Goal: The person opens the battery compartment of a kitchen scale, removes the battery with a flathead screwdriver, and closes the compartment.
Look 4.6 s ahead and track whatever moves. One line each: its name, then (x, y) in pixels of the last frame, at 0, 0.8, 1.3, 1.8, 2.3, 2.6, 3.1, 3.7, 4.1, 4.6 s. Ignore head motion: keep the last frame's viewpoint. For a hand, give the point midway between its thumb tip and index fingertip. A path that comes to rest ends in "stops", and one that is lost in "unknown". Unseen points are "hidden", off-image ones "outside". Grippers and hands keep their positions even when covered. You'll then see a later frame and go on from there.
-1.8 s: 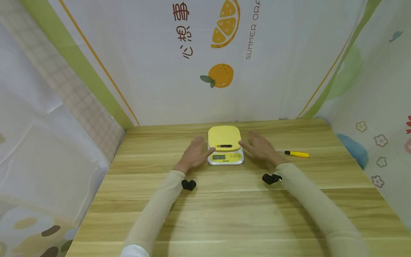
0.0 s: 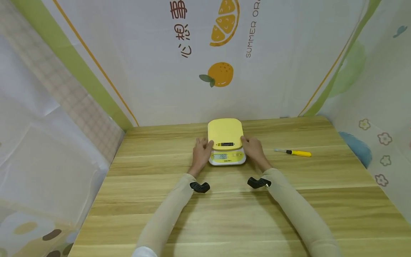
yellow and white kitchen scale: (227, 142) (227, 138) (227, 134) (228, 131) (228, 137) (228, 144) (229, 147) (227, 152) (227, 155) (228, 156)
left hand: (209, 141) (209, 138) (208, 135) (208, 134) (207, 143) (206, 146) (206, 148) (205, 150) (205, 154) (205, 154)
right hand: (239, 137) (240, 135) (241, 133) (241, 133) (243, 141) (244, 144) (244, 144) (244, 149) (243, 151) (243, 152)

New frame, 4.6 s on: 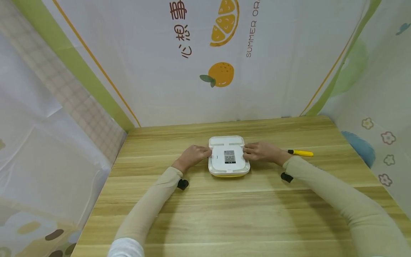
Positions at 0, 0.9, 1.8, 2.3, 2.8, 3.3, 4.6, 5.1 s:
small white battery cover: (218, 157) (220, 159) (219, 159) (221, 160) (224, 158) (229, 156) stops
left hand: (205, 154) (206, 145) (211, 137) (209, 138) (201, 142) (198, 153) (199, 155) (203, 154)
right hand: (243, 152) (248, 151) (244, 174) (245, 171) (250, 157) (247, 143) (241, 135) (231, 149)

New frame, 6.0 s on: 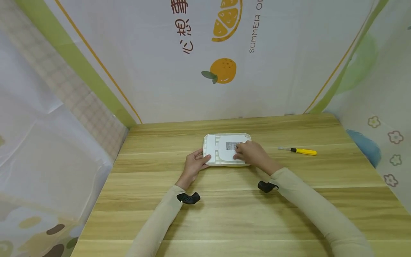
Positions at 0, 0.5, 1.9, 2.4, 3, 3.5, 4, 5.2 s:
small white battery cover: (232, 155) (232, 155) (235, 149) (263, 125) (288, 134) stops
right hand: (235, 158) (234, 157) (235, 152) (264, 124) (288, 134) (292, 135) (296, 133) (300, 150)

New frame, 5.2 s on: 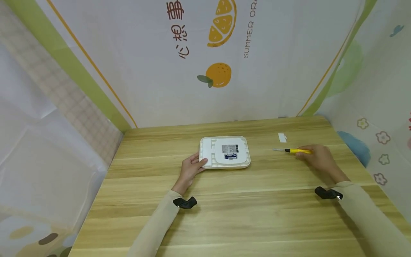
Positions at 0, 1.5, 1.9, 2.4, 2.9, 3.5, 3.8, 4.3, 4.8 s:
yellow-handled flathead screwdriver: (293, 151) (250, 141) (249, 142) (246, 143) (247, 142) (243, 144) (244, 145) (252, 147) (255, 150)
right hand: (294, 152) (247, 138) (246, 140) (242, 140) (243, 140) (240, 141) (241, 142) (251, 141) (257, 144)

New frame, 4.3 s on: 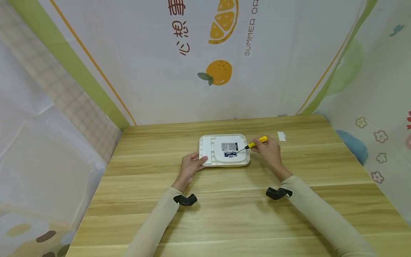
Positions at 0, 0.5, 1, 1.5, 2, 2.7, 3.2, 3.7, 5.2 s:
right hand: (251, 139) (256, 142) (258, 146) (258, 147) (261, 137) (253, 142) (252, 142) (248, 143) (256, 145)

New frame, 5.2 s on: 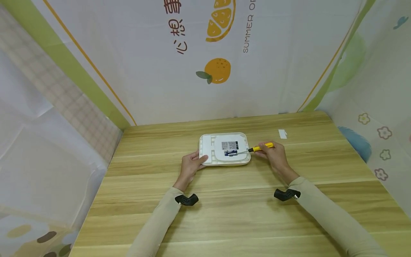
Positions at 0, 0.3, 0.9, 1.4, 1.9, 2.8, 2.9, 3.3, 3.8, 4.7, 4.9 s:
yellow-handled flathead screwdriver: (256, 149) (256, 150) (286, 143) (289, 144) stops
right hand: (257, 144) (259, 143) (288, 139) (291, 141) (293, 147) (292, 145) (292, 143) (277, 136) (243, 141) (232, 152) (231, 151)

